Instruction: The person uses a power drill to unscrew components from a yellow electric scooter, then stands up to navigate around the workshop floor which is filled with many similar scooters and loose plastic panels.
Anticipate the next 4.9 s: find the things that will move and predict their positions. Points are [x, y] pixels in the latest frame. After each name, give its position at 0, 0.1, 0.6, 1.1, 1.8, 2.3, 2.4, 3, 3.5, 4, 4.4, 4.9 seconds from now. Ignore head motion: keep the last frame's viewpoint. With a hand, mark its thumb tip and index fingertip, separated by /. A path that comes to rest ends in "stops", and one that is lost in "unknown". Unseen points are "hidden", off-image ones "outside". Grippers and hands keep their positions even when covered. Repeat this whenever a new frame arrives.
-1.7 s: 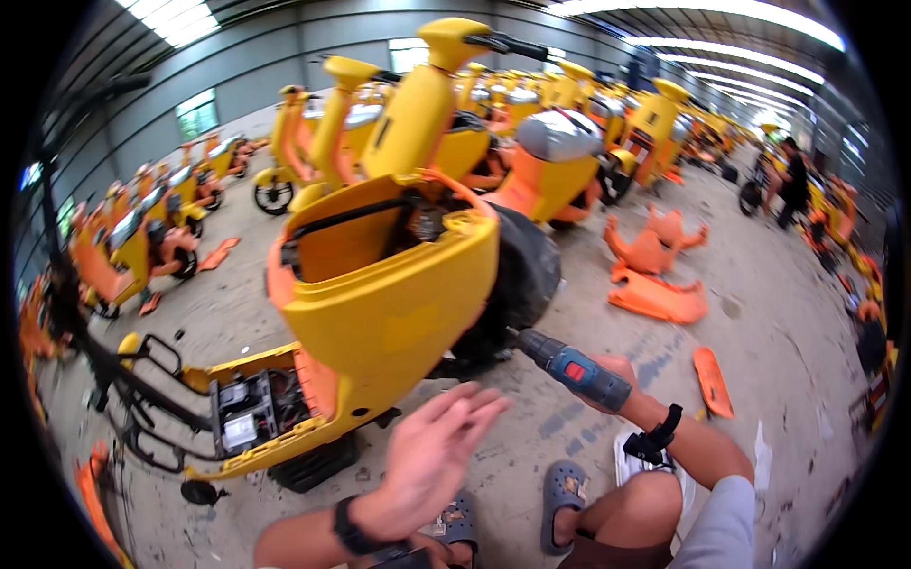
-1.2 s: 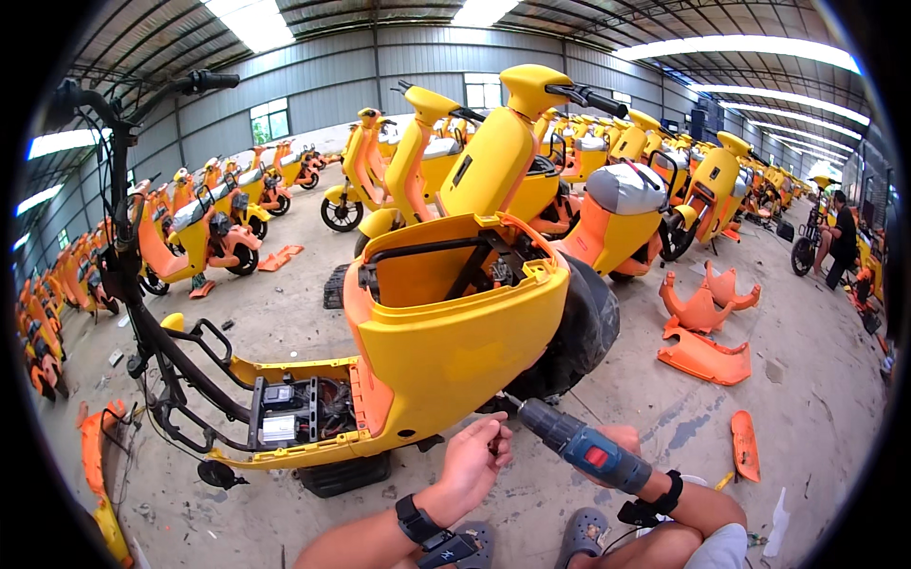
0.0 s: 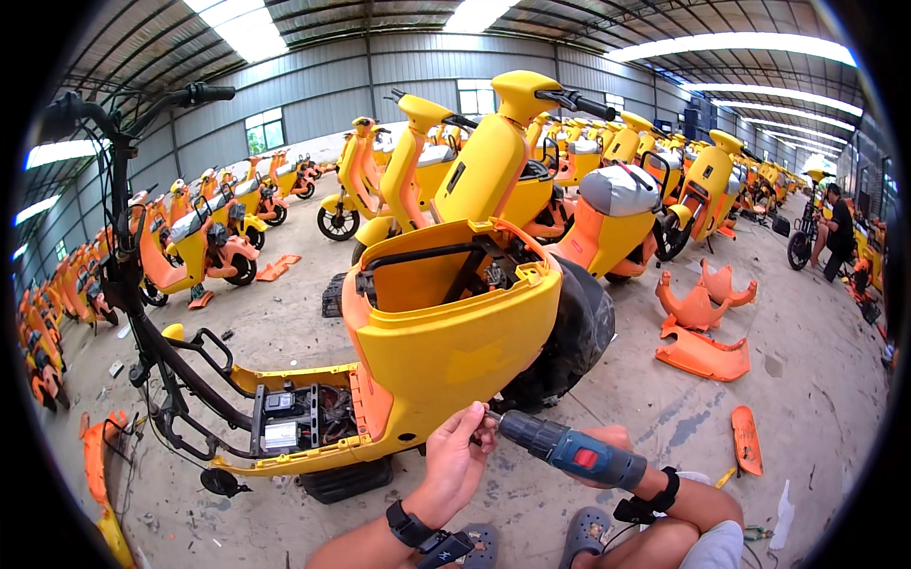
blue cordless power drill: [576, 452] [579, 451] [584, 446] [578, 459] [588, 453] [574, 454] [573, 455] [572, 453] [577, 452] [593, 451] [595, 448] [585, 451]
left hand: [475, 406]/[487, 409] [475, 408]/[489, 410] [480, 411]/[493, 405] [482, 409]/[496, 411] [492, 410]/[508, 405] [484, 413]/[497, 408] [479, 408]/[497, 409] [483, 410]/[496, 411] [488, 412]/[498, 413] [500, 411]/[510, 416] [499, 411]/[511, 413] [492, 412]/[504, 413]

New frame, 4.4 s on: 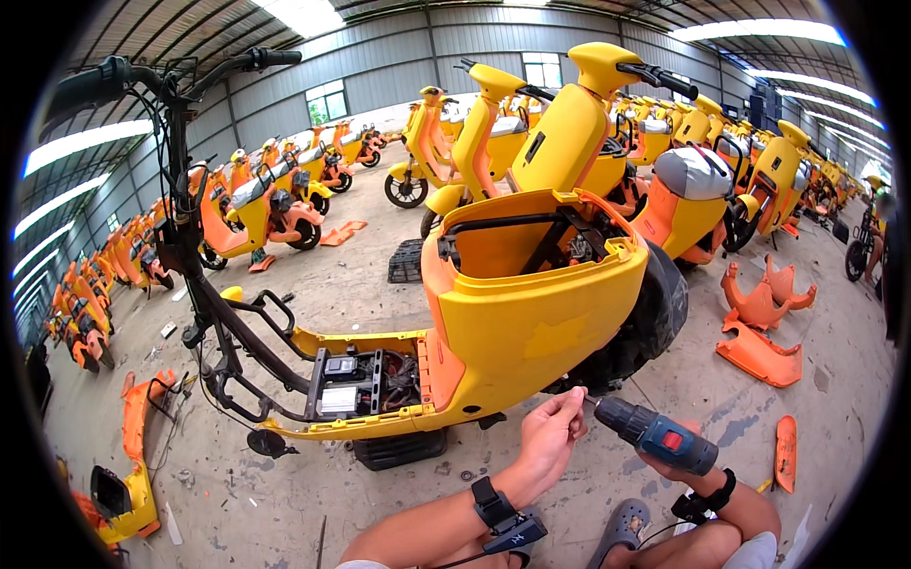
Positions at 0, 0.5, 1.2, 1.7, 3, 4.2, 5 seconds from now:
blue cordless power drill: [660, 438] [651, 439] [634, 438] [637, 424] [631, 415] [639, 409] [644, 408]
left hand: [576, 389]/[587, 393] [569, 390]/[580, 392] [558, 390]/[567, 393] [554, 389]/[562, 397] [546, 390]/[546, 399] [566, 390]/[560, 407] [562, 384]/[558, 400]
right hand: [642, 453]/[648, 439] [630, 457]/[637, 434] [623, 456]/[625, 421] [620, 451]/[624, 441] [615, 433]/[613, 446] [623, 436]/[625, 430] [628, 435]/[634, 416]

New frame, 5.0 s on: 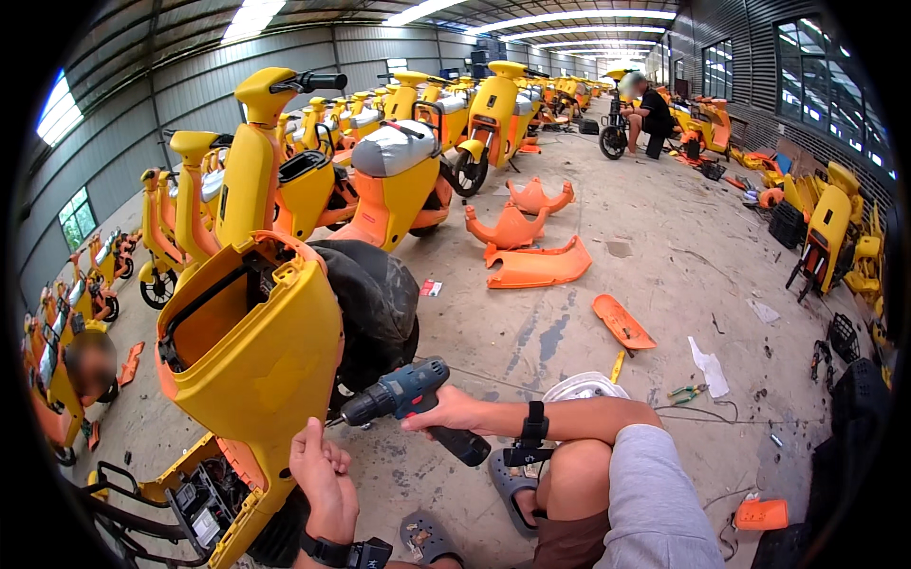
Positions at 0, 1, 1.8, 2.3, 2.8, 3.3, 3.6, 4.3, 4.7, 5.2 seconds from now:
blue cordless power drill: [404, 394] [400, 396] [403, 391] [409, 387] [407, 382] [433, 376] [433, 379] [449, 371] stops
left hand: [307, 420]/[314, 435] [324, 426]/[328, 429] [323, 427]/[329, 441] [324, 427]/[330, 439] [323, 425]/[336, 437] [333, 420]/[344, 442] [329, 420]/[340, 444] [333, 414]/[348, 439] stops
right hand: [404, 426]/[403, 405] [401, 430]/[394, 396] [405, 426]/[400, 400] [407, 422]/[402, 394] [408, 416]/[408, 387] [424, 406]/[427, 380] [426, 407]/[426, 386] [438, 399]/[436, 374] [432, 401]/[430, 374] [430, 401]/[432, 375]

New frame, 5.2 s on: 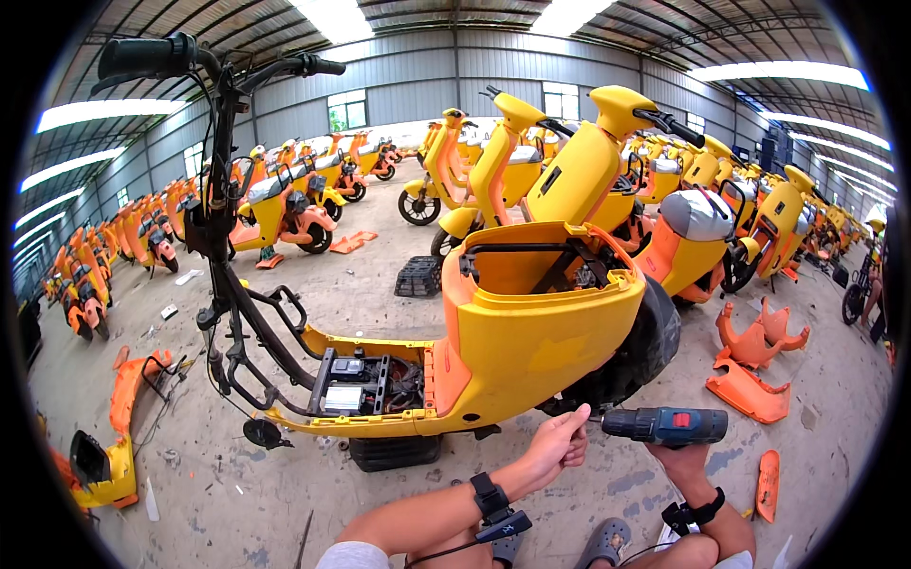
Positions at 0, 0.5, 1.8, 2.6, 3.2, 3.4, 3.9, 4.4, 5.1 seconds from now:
blue cordless power drill: [672, 427] [668, 422] [661, 421] [650, 418] [647, 415] [649, 416] [649, 416] [646, 415] [683, 323]
right hand: [648, 441]/[663, 422] [642, 438]/[659, 418] [639, 441]/[656, 420] [631, 441]/[646, 415] [628, 441]/[641, 416] [629, 442]/[644, 415] [630, 441]/[645, 416] [628, 441]/[642, 419] [653, 339]/[659, 334]

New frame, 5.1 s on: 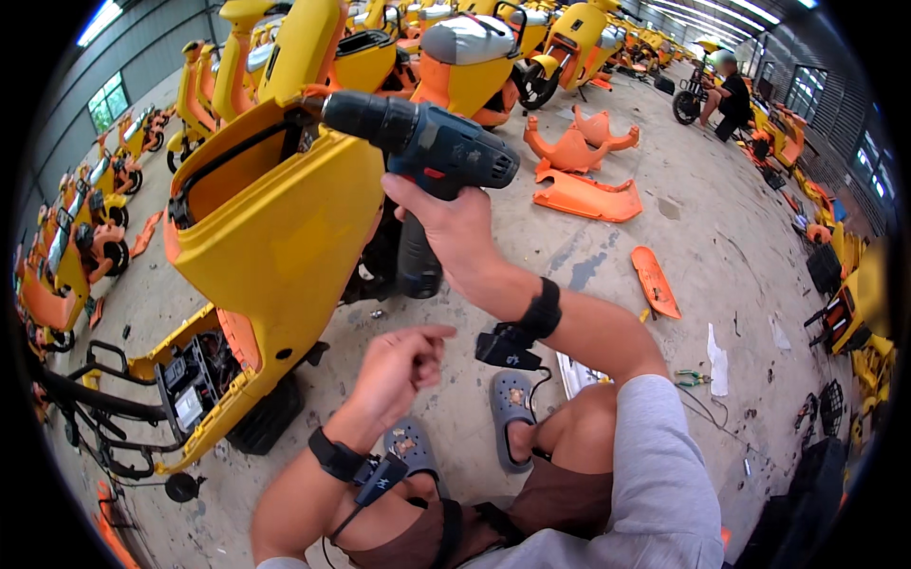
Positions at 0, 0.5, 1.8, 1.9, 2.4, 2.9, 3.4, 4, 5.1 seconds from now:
blue cordless power drill: [431, 148] [446, 90] [452, 190] [458, 213] [465, 213] [434, 244] [418, 263] [430, 263] [434, 274]
left hand: [429, 347]/[446, 330] [477, 328]/[459, 361] [370, 331]/[379, 323] [361, 334]/[367, 322] [353, 329]/[359, 315] [349, 307]/[362, 302] [327, 302]/[352, 310] [322, 305]/[332, 306] [318, 307]/[330, 308]
right hand: [390, 185]/[403, 174] [398, 105]/[410, 104] [422, 225]/[439, 201] [428, 242]/[441, 229] [436, 248]/[447, 230] [412, 283]/[422, 256] [403, 307]/[411, 258] [418, 307]/[423, 261] [428, 315]/[429, 277]

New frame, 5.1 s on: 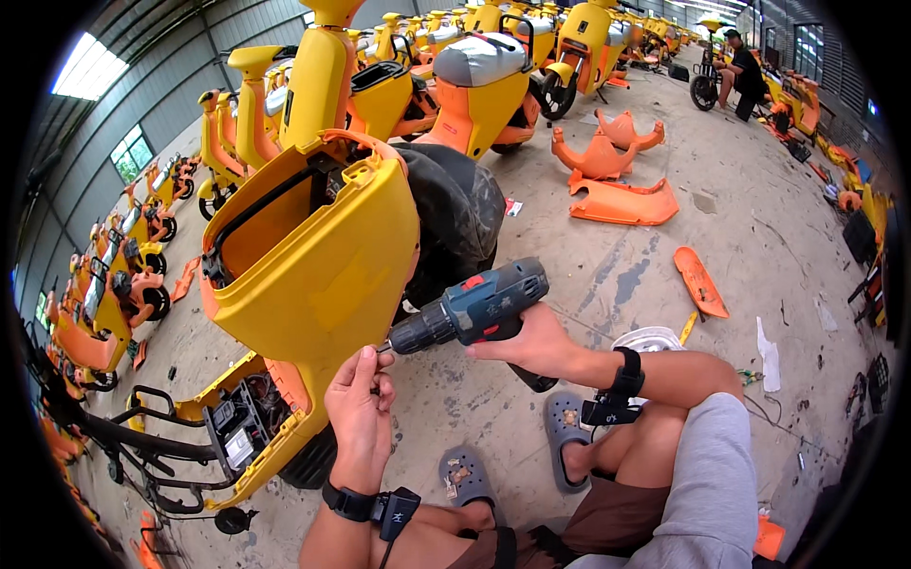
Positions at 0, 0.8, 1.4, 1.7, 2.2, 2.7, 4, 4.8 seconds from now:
left hand: [364, 350]/[376, 350] [360, 345]/[380, 357] [361, 348]/[384, 355] [366, 349]/[393, 358] [372, 348]/[396, 349] [376, 347]/[400, 350] [368, 348]/[396, 346] [367, 350]/[394, 346]

